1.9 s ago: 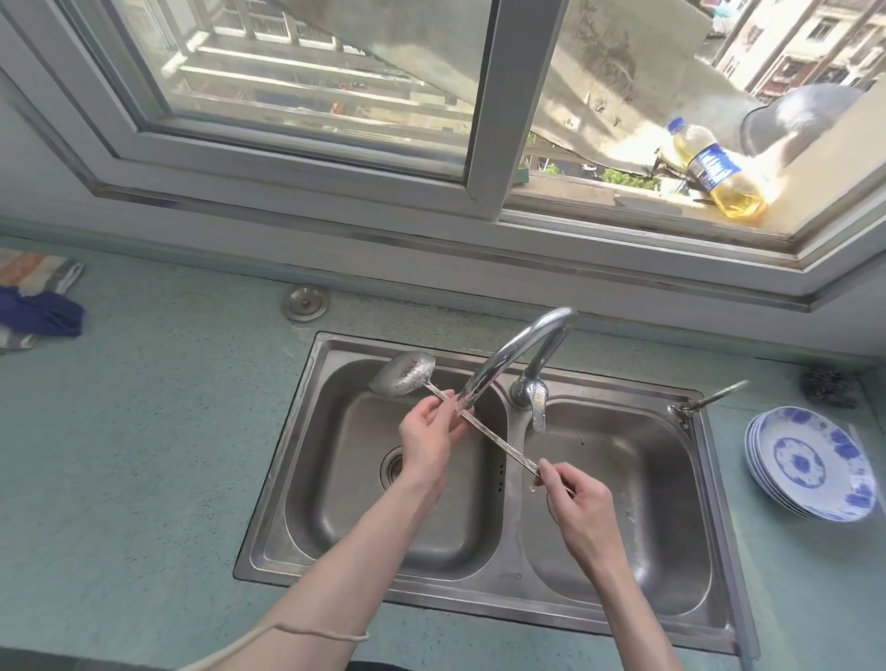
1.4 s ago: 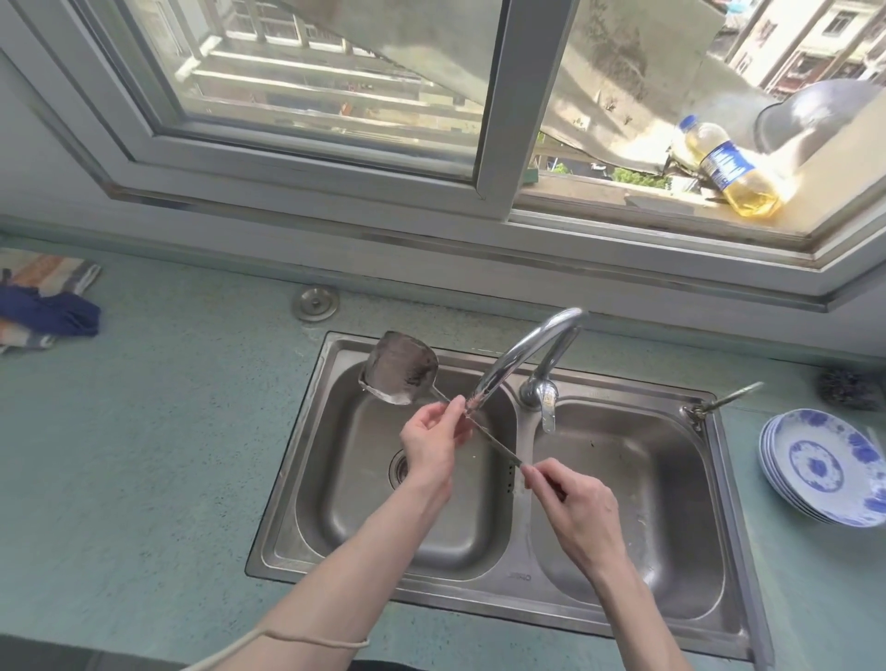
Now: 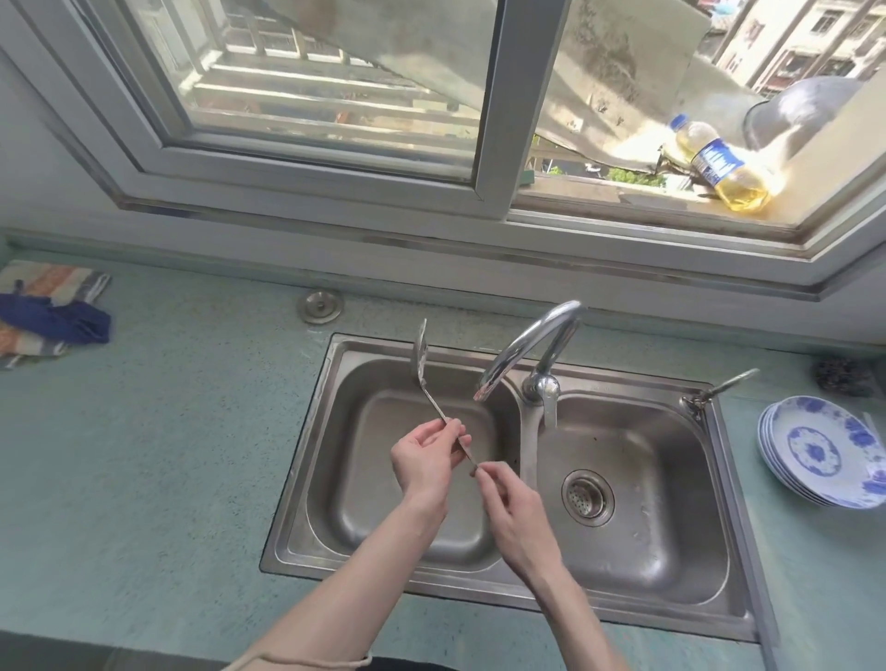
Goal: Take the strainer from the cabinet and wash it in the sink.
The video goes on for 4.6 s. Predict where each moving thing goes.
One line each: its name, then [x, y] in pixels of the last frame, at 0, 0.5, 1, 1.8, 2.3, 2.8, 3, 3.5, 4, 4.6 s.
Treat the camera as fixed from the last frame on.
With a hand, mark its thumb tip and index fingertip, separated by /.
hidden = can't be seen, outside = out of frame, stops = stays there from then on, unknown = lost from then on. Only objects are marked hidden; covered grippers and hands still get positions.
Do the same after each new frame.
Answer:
all-metal spatula: [443, 416] [425, 440] [346, 502] hidden hidden hidden hidden hidden hidden hidden
left hand: [457, 426]/[450, 424] [438, 448]/[436, 449] [348, 497]/[345, 489] unknown
right hand: [480, 473]/[472, 482] [454, 501]/[450, 507] [381, 566]/[378, 569] unknown

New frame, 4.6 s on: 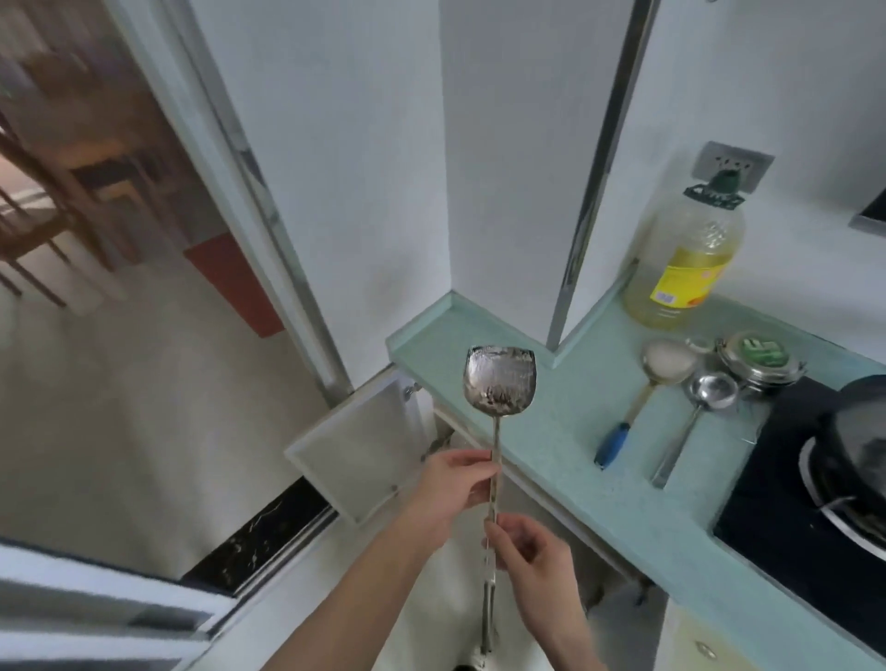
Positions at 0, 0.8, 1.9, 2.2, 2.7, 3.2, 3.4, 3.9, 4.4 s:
all-metal spatula: [494, 477] [599, 383] [590, 374] stops
left-hinged cabinet door: [363, 450] [363, 450] [363, 450] [363, 450] [363, 450] [363, 450] [363, 450] [379, 426] [394, 450]
left hand: [499, 471]/[496, 463] [601, 387]/[602, 380] [586, 377]/[589, 371] [579, 371]/[580, 367] [541, 412]/[536, 405] [425, 418]/[421, 401] [375, 411]/[373, 400] [342, 440]/[335, 409] [352, 460]/[355, 443]
right hand: [490, 533]/[488, 531] [592, 405]/[587, 407] [580, 395]/[573, 394] [585, 388]/[587, 391] [562, 432]/[587, 421] [494, 459]/[520, 447] [447, 479]/[475, 467] [398, 537]/[422, 509] [477, 594]/[507, 573]

